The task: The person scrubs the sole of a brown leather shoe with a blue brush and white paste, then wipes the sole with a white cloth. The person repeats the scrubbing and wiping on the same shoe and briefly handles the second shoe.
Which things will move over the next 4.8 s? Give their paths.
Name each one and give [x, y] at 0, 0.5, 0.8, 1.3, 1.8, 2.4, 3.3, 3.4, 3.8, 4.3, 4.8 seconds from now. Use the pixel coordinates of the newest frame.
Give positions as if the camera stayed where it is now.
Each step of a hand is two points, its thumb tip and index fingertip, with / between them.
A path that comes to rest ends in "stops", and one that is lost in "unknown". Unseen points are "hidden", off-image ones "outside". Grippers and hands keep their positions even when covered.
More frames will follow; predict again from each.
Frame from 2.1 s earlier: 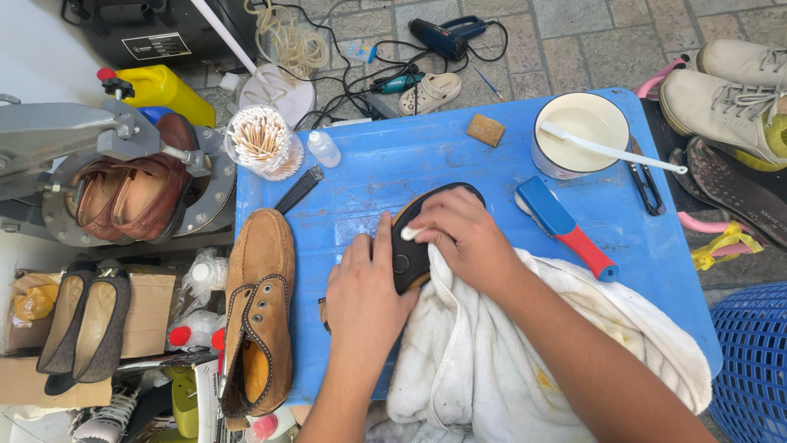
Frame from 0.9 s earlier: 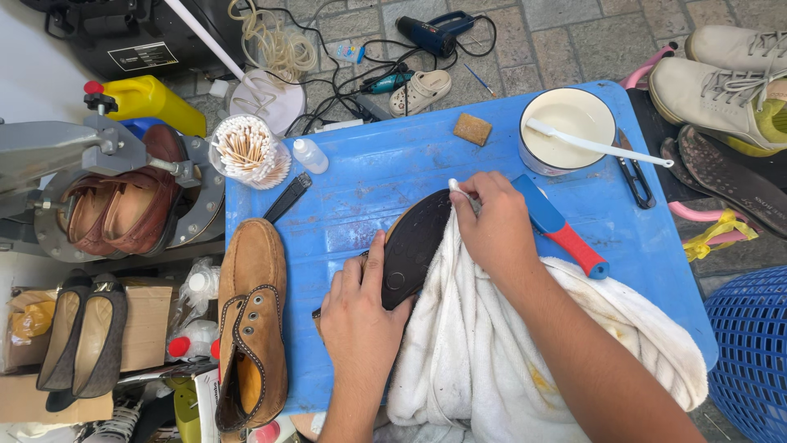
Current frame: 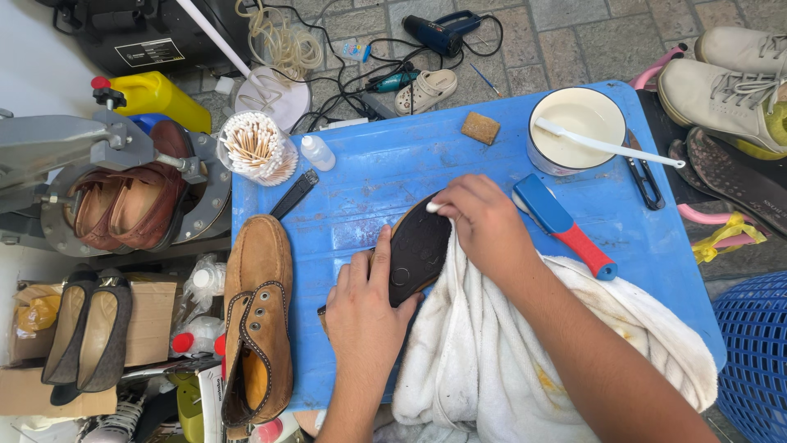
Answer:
brown suede shoe with black sole: [406, 265] [404, 262] [402, 259] [410, 265] [409, 264] [409, 265] [392, 273] [394, 273] [376, 276] [381, 275] [382, 267]
black thread snips: [643, 174] [643, 174] [643, 174] [643, 174] [643, 174] [643, 174] [643, 174] [643, 174] [627, 176] [671, 192] [480, 207]
left hand: [417, 301]/[382, 226] [416, 300]/[381, 224] [419, 296]/[380, 224] [418, 305]/[386, 230] [418, 307]/[385, 231] [419, 307]/[386, 231] [397, 307]/[372, 244] [403, 305]/[376, 228] [446, 235]/[436, 245] [457, 249]/[426, 196] [454, 230]/[426, 197]
right hand: [446, 208]/[443, 203] [473, 220]/[476, 218] [440, 280]/[428, 272] [460, 216]/[459, 207] [466, 216]/[469, 210] [463, 206]/[462, 202] [563, 248]/[565, 238] [608, 236]/[619, 232] [614, 193]/[641, 164] [647, 211]/[651, 181] [472, 224]/[464, 232]

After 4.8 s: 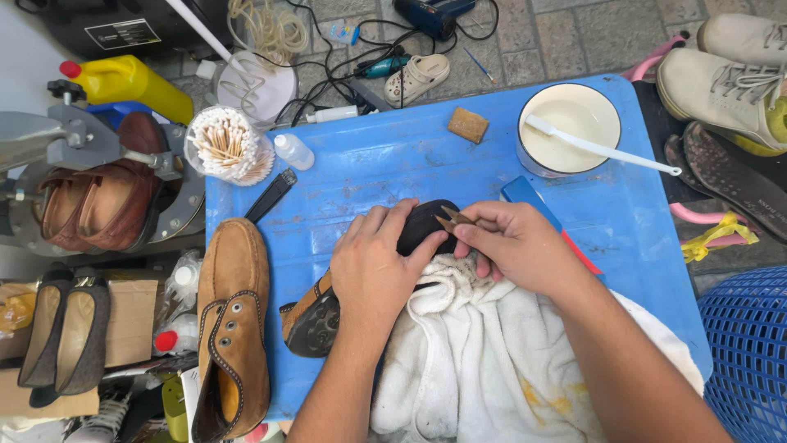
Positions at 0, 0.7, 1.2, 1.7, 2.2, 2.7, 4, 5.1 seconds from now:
brown suede shoe with black sole: [365, 278] [367, 277] [367, 280] [365, 254] [385, 249] [373, 252] [346, 247] [340, 269]
blue brush with red handle: [535, 209] [535, 209] [535, 209] [535, 209] [535, 209] [535, 209] [535, 209] [547, 236]
black thread snips: [465, 224] [460, 220] [477, 199] [459, 217] hidden hidden [464, 218] [464, 218]
left hand: [442, 239]/[413, 204] [445, 236]/[416, 203] [438, 239]/[415, 196] [355, 222]/[350, 210] [371, 206]/[376, 201] [344, 303]/[311, 277] [341, 276]/[317, 252] [425, 290]/[399, 280]
right hand: [462, 231]/[454, 239] [458, 228]/[449, 234] [472, 207]/[464, 193] [467, 235]/[456, 194] [437, 241]/[449, 184] [438, 237]/[450, 184] [386, 313]/[363, 272] [550, 256]/[574, 235]

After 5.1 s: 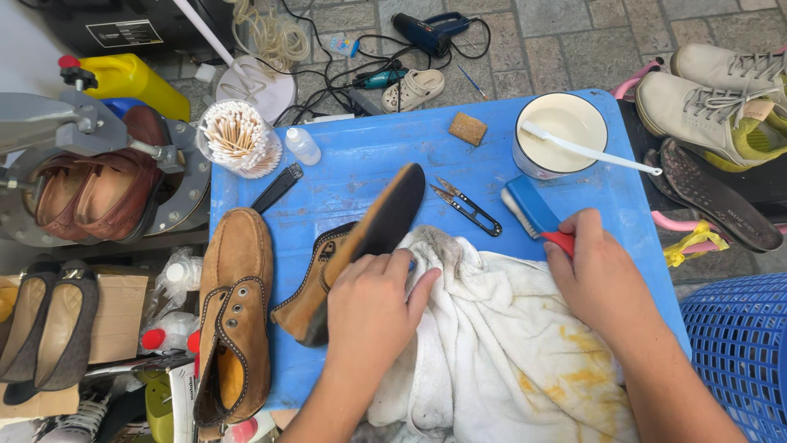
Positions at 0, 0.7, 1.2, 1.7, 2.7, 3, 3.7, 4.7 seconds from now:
brown suede shoe with black sole: [357, 249] [356, 274] stops
stained white towel: [510, 345] [509, 348] [510, 351] [528, 349] [535, 349] [535, 349] [526, 360] [510, 391]
blue brush with red handle: [548, 226] [485, 268] [481, 283] [463, 280] [470, 308] [459, 288] [501, 307] [596, 238]
left hand: [433, 276]/[407, 267] [384, 267]/[413, 264] [437, 285]/[423, 255] [430, 266]/[430, 230] [437, 248]/[445, 264] [426, 246]/[425, 268] [472, 280]/[467, 248] [449, 324]/[451, 299]
right hand: [549, 250]/[571, 231] [502, 294]/[493, 269] [501, 314]/[493, 295] [485, 321]/[474, 310] [474, 328]/[467, 313] [483, 319]/[471, 314] [500, 324]/[500, 300] [593, 262]/[607, 221]

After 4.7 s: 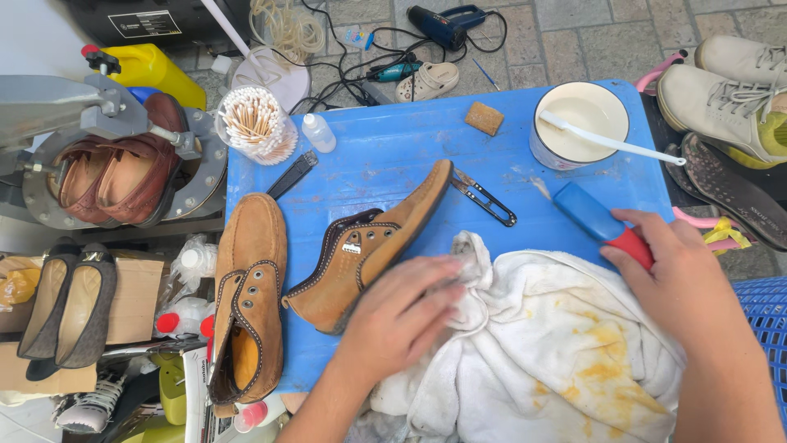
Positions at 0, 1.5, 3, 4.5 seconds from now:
brown suede shoe with black sole: [366, 251] [392, 226] [381, 205] [379, 216]
black thread snips: [484, 198] [484, 198] [494, 216] [375, 217]
left hand: [459, 313]/[461, 288] [378, 279]/[363, 203] [380, 258]/[349, 213] [385, 263]/[349, 229]
right hand: [605, 255]/[619, 213] [416, 277]/[396, 239] [508, 229]/[508, 212] [403, 217]/[388, 205]

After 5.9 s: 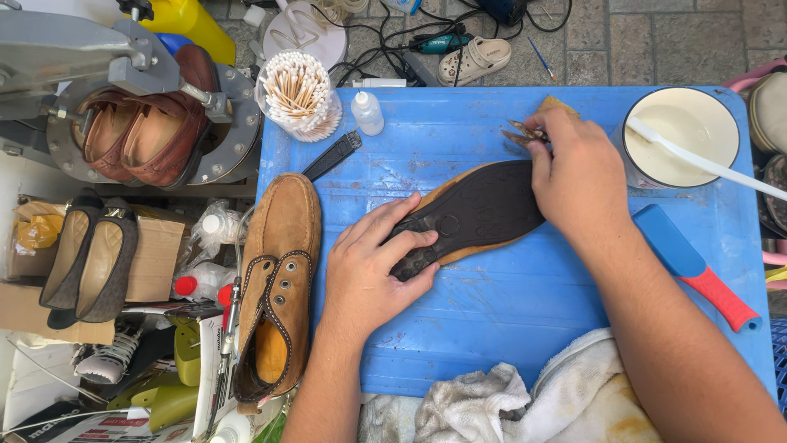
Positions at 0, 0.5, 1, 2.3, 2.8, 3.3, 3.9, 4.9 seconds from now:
brown suede shoe with black sole: [465, 218] [470, 218] [463, 224] [469, 224] [466, 227] [467, 227] [459, 226] [473, 289]
brown suede shoe with black sole: [279, 288] [279, 288] [279, 288] [279, 288] [279, 288] [279, 288] [279, 288] [297, 231]
black thread snips: [526, 137] [554, 158] [586, 183] stops
left hand: [432, 266]/[429, 238] [436, 241]/[423, 207] [428, 239]/[418, 220] [401, 209]/[401, 212] [397, 207]/[392, 212] [396, 206]/[391, 213] [391, 207]/[393, 209] [235, 277]/[248, 253]
right hand: [534, 145]/[536, 127] [551, 158]/[539, 155] [476, 211]/[456, 178] [426, 236]/[426, 209] [428, 246]/[418, 214] [428, 244]/[421, 217] [443, 256]/[423, 205] [463, 322]/[474, 301]

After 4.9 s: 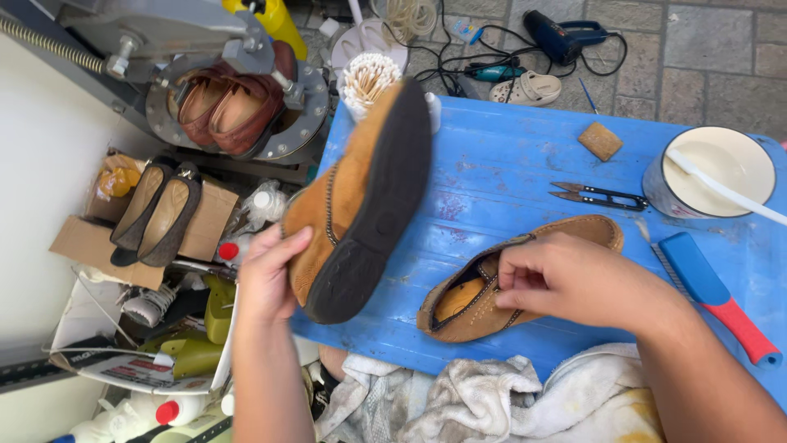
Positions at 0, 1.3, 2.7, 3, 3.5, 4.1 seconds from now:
brown suede shoe with black sole: [360, 203] [514, 168] [521, 170] stops
left hand: [302, 232]/[314, 216] [467, 243]/[458, 160] [468, 232]/[467, 163] [463, 233]/[465, 165] [464, 234]/[478, 178] [466, 233]/[462, 204]
right hand: [499, 305]/[511, 290] [584, 157]/[562, 148] [560, 171]/[589, 146] [552, 176]/[617, 129] [602, 159]/[630, 138] [589, 168]/[634, 130]

